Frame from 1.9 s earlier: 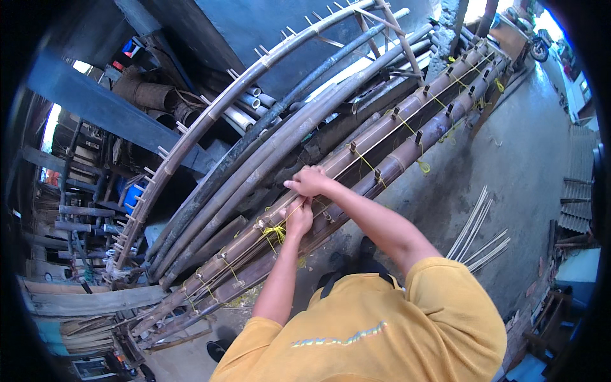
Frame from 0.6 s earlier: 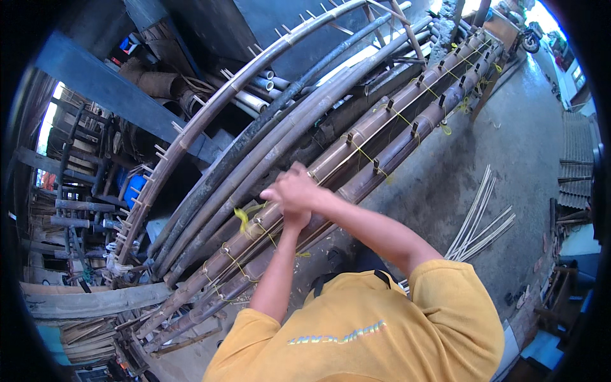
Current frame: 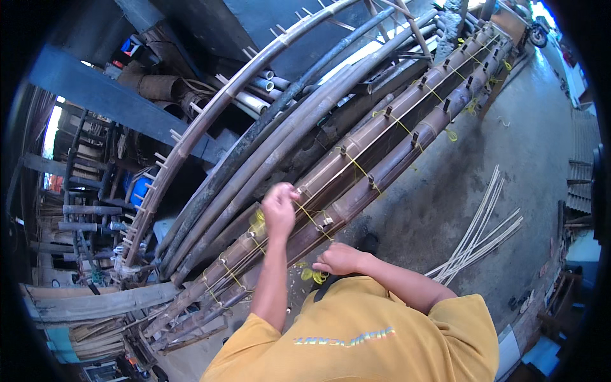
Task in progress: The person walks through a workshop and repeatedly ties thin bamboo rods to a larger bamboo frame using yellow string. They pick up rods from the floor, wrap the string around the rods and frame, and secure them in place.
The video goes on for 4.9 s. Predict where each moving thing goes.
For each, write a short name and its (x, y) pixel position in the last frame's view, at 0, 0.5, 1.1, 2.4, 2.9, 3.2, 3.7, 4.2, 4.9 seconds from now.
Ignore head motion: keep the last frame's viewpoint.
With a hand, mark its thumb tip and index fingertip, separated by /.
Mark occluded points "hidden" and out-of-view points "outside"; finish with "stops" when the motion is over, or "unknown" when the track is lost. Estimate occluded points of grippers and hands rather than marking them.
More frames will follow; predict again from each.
yellow string bundle: (310, 220) (262, 252) stops
yellow string bundle: (258, 244) (265, 252) (225, 234) (194, 291) (231, 294) (233, 285) (235, 277) (232, 280) (230, 278)
left hand: (286, 183)/(291, 184) (253, 200)/(254, 201) (266, 239)/(266, 239) (240, 265)/(241, 260) (226, 258)/(232, 258) (224, 250)/(226, 242) (222, 232)/(228, 229) (234, 296)/(218, 278) (219, 292)/(219, 286)
right hand: (319, 265)/(332, 264) (292, 283)/(289, 280) (232, 222)/(245, 226) (206, 262)/(219, 257) (239, 312)/(253, 312) (246, 310)/(259, 311) (246, 310)/(257, 310) (246, 311)/(256, 307) (237, 310)/(235, 312)

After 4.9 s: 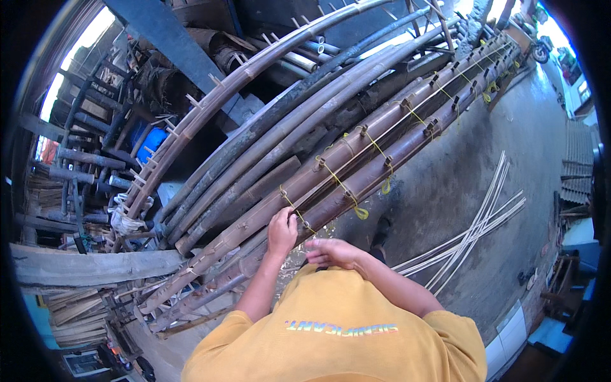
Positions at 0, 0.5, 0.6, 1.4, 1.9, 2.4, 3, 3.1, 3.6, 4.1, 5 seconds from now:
thin bamboo rod: hidden hidden hidden hidden hidden (475, 241) (478, 238) (488, 235) (549, 144) (488, 84) (502, 48)
yellow string bundle: (302, 218) (181, 178) (204, 209) (313, 235) hidden hidden hidden hidden hidden hidden hidden
left hand: (294, 215)/(292, 209) (294, 208)/(296, 207) (295, 207)/(298, 206) (280, 190)/(286, 190) (290, 153)/(278, 154) (459, 247)/(456, 240) (456, 258)/(455, 252) (453, 258)/(451, 254) (506, 175)/(504, 166) (464, 101)/(456, 108) (506, 51)/(500, 47)
right hand: (319, 238)/(312, 244) (242, 193)/(255, 182) (256, 189)/(270, 183) (321, 263)/(332, 268) (403, 236)/(395, 240) (455, 241)/(452, 242) (462, 247)/(461, 249) (472, 240)/(470, 243) (542, 152)/(539, 152) (475, 86)/(469, 88) (523, 87)/(520, 88)

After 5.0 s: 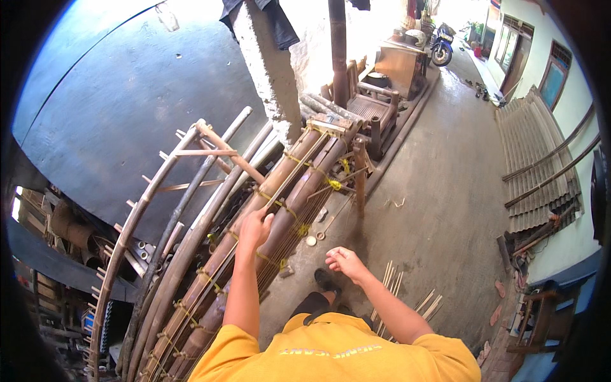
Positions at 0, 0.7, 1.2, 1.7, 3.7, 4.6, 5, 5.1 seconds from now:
thin bamboo rod: (239, 241) (253, 212) (262, 200) (269, 194) hidden (210, 266) stops
yellow string bundle: (315, 170) (313, 163) (300, 150) (318, 189) (278, 202) stops
yellow string bundle: hidden (278, 188) (278, 188) (278, 188) hidden (242, 180) (272, 194) (271, 203)
left hand: (270, 216)/(265, 207) (290, 184)/(290, 185) (301, 182)/(297, 180) (299, 174)/(299, 176) (288, 137)/(285, 142) (269, 209)/(272, 213) (241, 178)/(246, 182) (241, 187)/(243, 192)
right hand: (333, 254)/(328, 257) (327, 192)/(324, 197) (306, 156)/(301, 162) (306, 174)/(311, 179) (364, 150)/(358, 157) (247, 187)/(254, 201) (295, 239)/(304, 238) (295, 242)/(294, 237)

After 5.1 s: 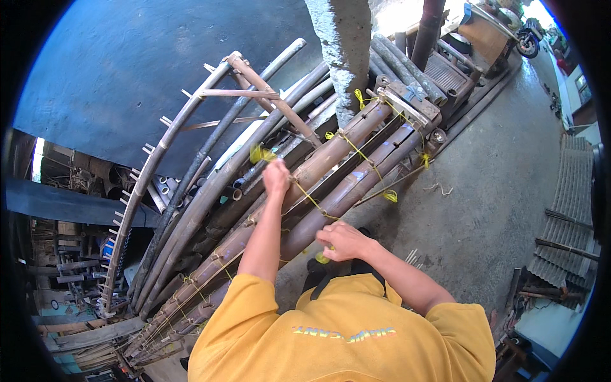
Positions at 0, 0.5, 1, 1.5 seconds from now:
yellow string bundle: (310, 201) (308, 232) (221, 223) (313, 255)
left hand: (278, 155)/(280, 159) (269, 231)/(263, 226) (264, 226)/(267, 226) (249, 192)/(251, 191)
right hand: (326, 250)/(327, 242) (259, 233)/(254, 241) (265, 271)/(282, 275) (436, 282)/(423, 289)

